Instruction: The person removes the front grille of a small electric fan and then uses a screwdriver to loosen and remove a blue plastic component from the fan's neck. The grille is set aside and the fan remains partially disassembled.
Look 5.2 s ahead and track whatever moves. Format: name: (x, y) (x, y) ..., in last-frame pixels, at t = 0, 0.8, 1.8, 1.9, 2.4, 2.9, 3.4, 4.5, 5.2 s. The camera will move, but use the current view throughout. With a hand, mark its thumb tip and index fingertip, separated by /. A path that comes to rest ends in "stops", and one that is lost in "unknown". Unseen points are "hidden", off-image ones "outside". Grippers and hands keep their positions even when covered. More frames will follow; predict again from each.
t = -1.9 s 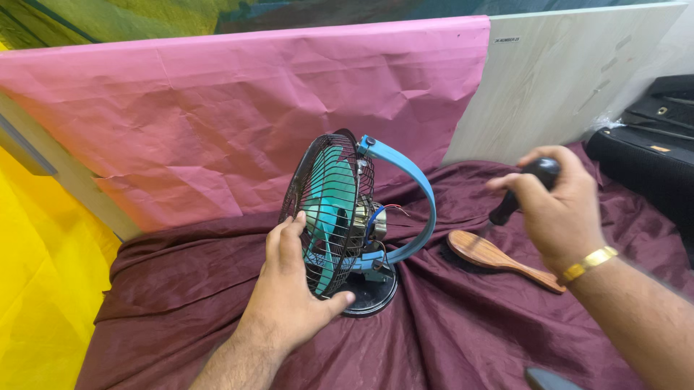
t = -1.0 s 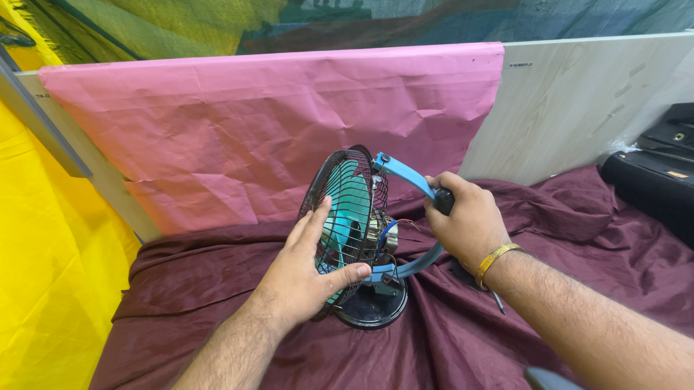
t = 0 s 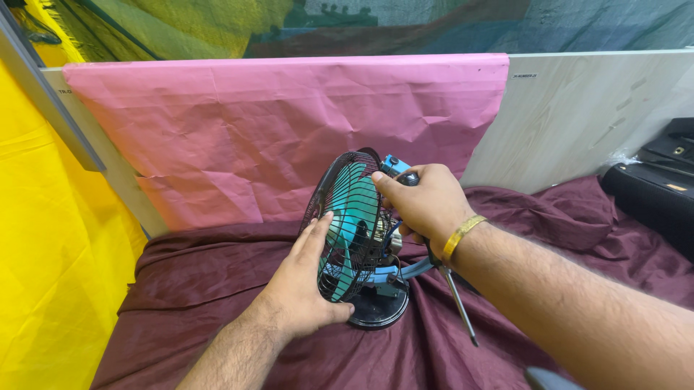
small electric fan with turquoise blades: (363, 233) (362, 231) (360, 235) (361, 235) (360, 241) (367, 249) (382, 280) (398, 282) (397, 278)
round black wire front grille: (336, 225) (333, 228) (324, 257) (312, 261) (264, 297) (262, 299) stops
black-handled screwdriver: (427, 236) (424, 228) (392, 242) (390, 249) (389, 251) (410, 266) (491, 290) (509, 240) (585, 147)
left hand: (351, 314)/(327, 206) (352, 317)/(326, 225) (345, 337)/(311, 273) (334, 332)/(296, 278) (258, 352)/(218, 322) unknown
right hand: (374, 176)/(389, 203) (379, 186)/(397, 190) (352, 232)/(365, 229) (351, 246)/(351, 227) (354, 248)/(357, 220) (388, 267)/(387, 229) (457, 299)/(442, 231) (477, 251)/(458, 216) (557, 171)/(555, 115)

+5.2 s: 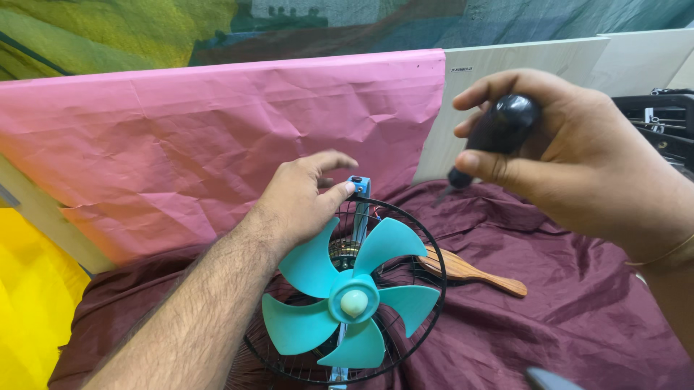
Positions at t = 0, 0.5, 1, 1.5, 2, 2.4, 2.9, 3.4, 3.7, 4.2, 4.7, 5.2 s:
small electric fan with turquoise blades: (349, 288) (349, 291) (349, 292) (353, 286) (356, 288) (357, 287) (356, 286) (354, 278) stops
black-handled screwdriver: (490, 141) (480, 169) (484, 169) (480, 173) (491, 191) (487, 187) (479, 191) (439, 179) (428, 153) (427, 171) (436, 179) (436, 157)
left hand: (353, 189)/(356, 170) (359, 201)/(359, 183) (361, 198)/(358, 183) (360, 190)/(355, 177) (352, 194)/(353, 175) (355, 197)/(356, 176) (357, 194)/(352, 176) (337, 181)/(334, 168) (343, 175)/(335, 167) (343, 179)/(333, 170) stops
right hand: (470, 166)/(462, 113) (463, 194)/(469, 142) (462, 187)/(491, 137) (461, 187)/(491, 145) (467, 192)/(505, 158) (457, 190)/(498, 156) (449, 199)/(490, 162) (415, 193)/(443, 157) (405, 167)/(428, 132) (413, 195)/(467, 137) (416, 207)/(455, 148) (440, 166)/(453, 125)

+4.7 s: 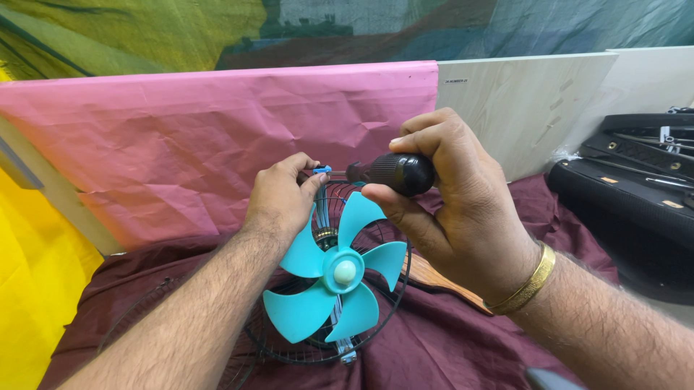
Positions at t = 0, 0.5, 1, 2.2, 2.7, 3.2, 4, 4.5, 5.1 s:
black-handled screwdriver: (385, 173) (388, 154) (393, 172) (379, 205) (386, 194) (377, 204) (384, 191) (389, 184) (363, 192)
left hand: (324, 177)/(315, 170) (323, 175)/(313, 169) (326, 179)/(317, 175) (324, 181)/(318, 179) (324, 187)/(321, 177) (324, 185)/(320, 177) (331, 183)/(340, 178) (330, 184)/(336, 176) (329, 188)/(333, 181)
right hand: (368, 198)/(401, 146) (390, 162)/(404, 127) (387, 191)/(404, 153) (372, 228)/(369, 199) (371, 202)/(383, 180) (368, 221)/(366, 204) (398, 197)/(437, 163) (390, 200)/(441, 165) (367, 213)/(383, 172)

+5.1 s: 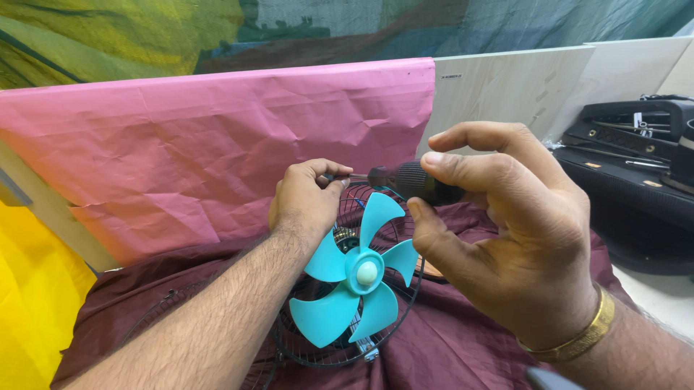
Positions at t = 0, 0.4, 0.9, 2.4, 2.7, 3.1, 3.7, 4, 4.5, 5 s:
black-handled screwdriver: (409, 182) (397, 185) (396, 195) (432, 170) (407, 177) (424, 177) (417, 212) (447, 174) (446, 172) (432, 160)
right hand: (412, 202)/(431, 160) (393, 209)/(423, 154) (387, 218)/(432, 178) (411, 176)/(474, 139) (388, 193)/(445, 144) (400, 184)/(428, 155) (389, 222)/(410, 207) (421, 174)/(442, 149) (425, 179)/(438, 161) (416, 168)/(425, 149)

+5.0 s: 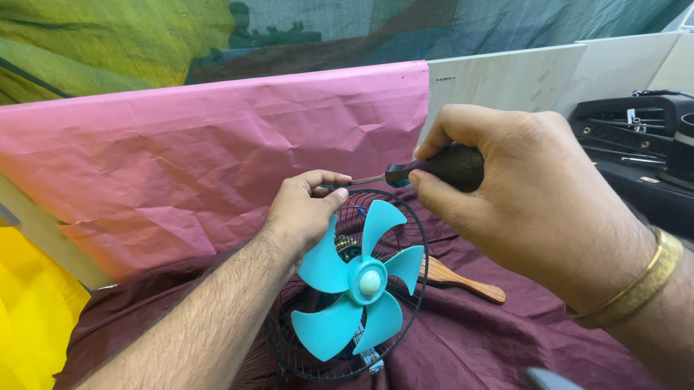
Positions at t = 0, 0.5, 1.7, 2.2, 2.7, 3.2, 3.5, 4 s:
black-handled screwdriver: (432, 171) (440, 175) (433, 172) (434, 171) (423, 183) (421, 177) (424, 181) (420, 199)
left hand: (347, 193)/(351, 184) (345, 192)/(348, 183) (335, 195)/(332, 187) (340, 198)/(344, 186) stops
right hand: (416, 180)/(425, 160) (437, 195)/(434, 182) (412, 180)/(411, 154) (403, 182)/(425, 159) (419, 200)/(411, 177) (418, 187)/(424, 178) (434, 205)/(409, 174) (422, 215)/(441, 212)

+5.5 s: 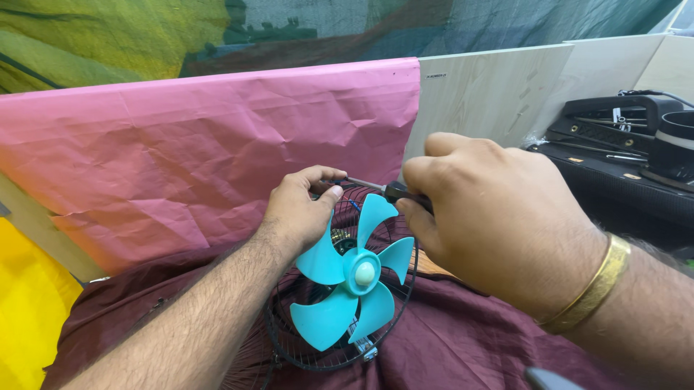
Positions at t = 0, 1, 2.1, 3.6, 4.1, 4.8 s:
black-handled screwdriver: (407, 196) (404, 217) (418, 244) (415, 216) (431, 237) (413, 270)
left hand: (339, 191)/(343, 177) (362, 177)/(358, 195) (330, 172)/(340, 169) (333, 192)/(343, 169) (337, 188)/(345, 169) (339, 197)/(344, 171)
right hand: (403, 207)/(427, 201) (382, 239)/(399, 206) (413, 220)/(406, 249) (415, 230)/(450, 244) (414, 206)/(398, 234) (398, 249)/(394, 268)

